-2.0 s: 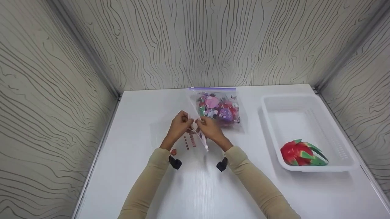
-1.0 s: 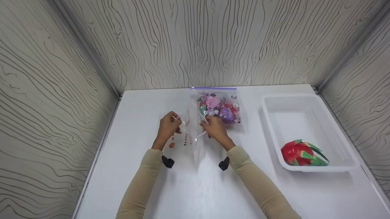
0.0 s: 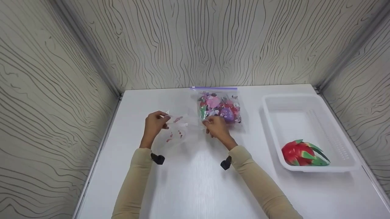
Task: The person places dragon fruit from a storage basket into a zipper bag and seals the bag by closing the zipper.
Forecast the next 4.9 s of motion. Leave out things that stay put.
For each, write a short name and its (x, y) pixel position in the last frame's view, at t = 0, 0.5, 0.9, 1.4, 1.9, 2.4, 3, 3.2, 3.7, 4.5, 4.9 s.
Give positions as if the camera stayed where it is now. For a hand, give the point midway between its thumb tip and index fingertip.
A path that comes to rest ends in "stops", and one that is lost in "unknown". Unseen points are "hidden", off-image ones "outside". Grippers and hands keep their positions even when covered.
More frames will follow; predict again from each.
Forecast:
left hand: (174, 122) (181, 121) (185, 121) stops
right hand: (209, 128) (206, 127) (204, 124) (208, 122) (215, 119) (224, 116) (234, 113) (238, 113) (248, 112) (263, 111) (270, 112)

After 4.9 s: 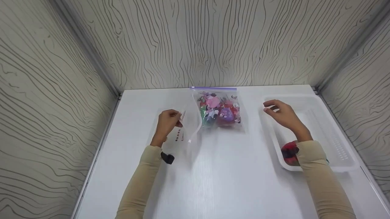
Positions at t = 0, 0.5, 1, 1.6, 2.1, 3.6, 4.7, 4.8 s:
right hand: (269, 112) (276, 114) (281, 117) (285, 123) (288, 130) (293, 151) (295, 148) (294, 147)

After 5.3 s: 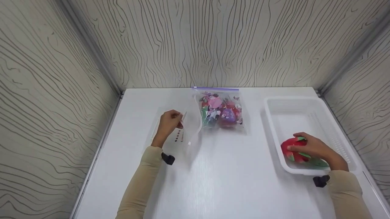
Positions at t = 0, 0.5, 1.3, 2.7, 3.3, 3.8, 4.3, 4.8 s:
red and green dragon fruit: (299, 151) (299, 151) (298, 151) (298, 142) (299, 139) (299, 133) (296, 127) (293, 123)
right hand: (296, 147) (299, 151) (303, 151) (301, 142) (303, 139) (303, 134) (299, 129) (296, 125)

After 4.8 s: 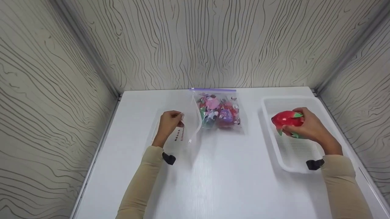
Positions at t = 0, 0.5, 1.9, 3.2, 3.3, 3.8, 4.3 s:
red and green dragon fruit: (289, 122) (285, 119) (275, 114) (262, 109) (260, 109) (257, 108) (253, 109)
right hand: (293, 124) (289, 121) (279, 116) (266, 111) (265, 111) (261, 111) (258, 111)

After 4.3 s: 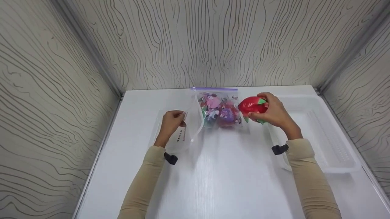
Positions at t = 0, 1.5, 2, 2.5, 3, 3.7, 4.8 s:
red and green dragon fruit: (254, 108) (239, 107) (234, 107) (226, 107) (220, 109) (213, 111) (204, 115)
right hand: (258, 110) (243, 109) (237, 110) (231, 110) (225, 111) (218, 114) (209, 117)

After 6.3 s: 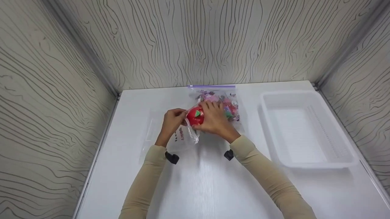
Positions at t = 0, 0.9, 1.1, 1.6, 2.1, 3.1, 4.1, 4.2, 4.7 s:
clear zipper bag with red print: (177, 130) (170, 126) (170, 126) (170, 127) (168, 128) stops
red and green dragon fruit: (197, 116) (195, 120) (194, 121) (193, 126) (192, 130) (191, 131) stops
right hand: (201, 120) (197, 123) (197, 123) (200, 123) (199, 123) (204, 133) (200, 134) stops

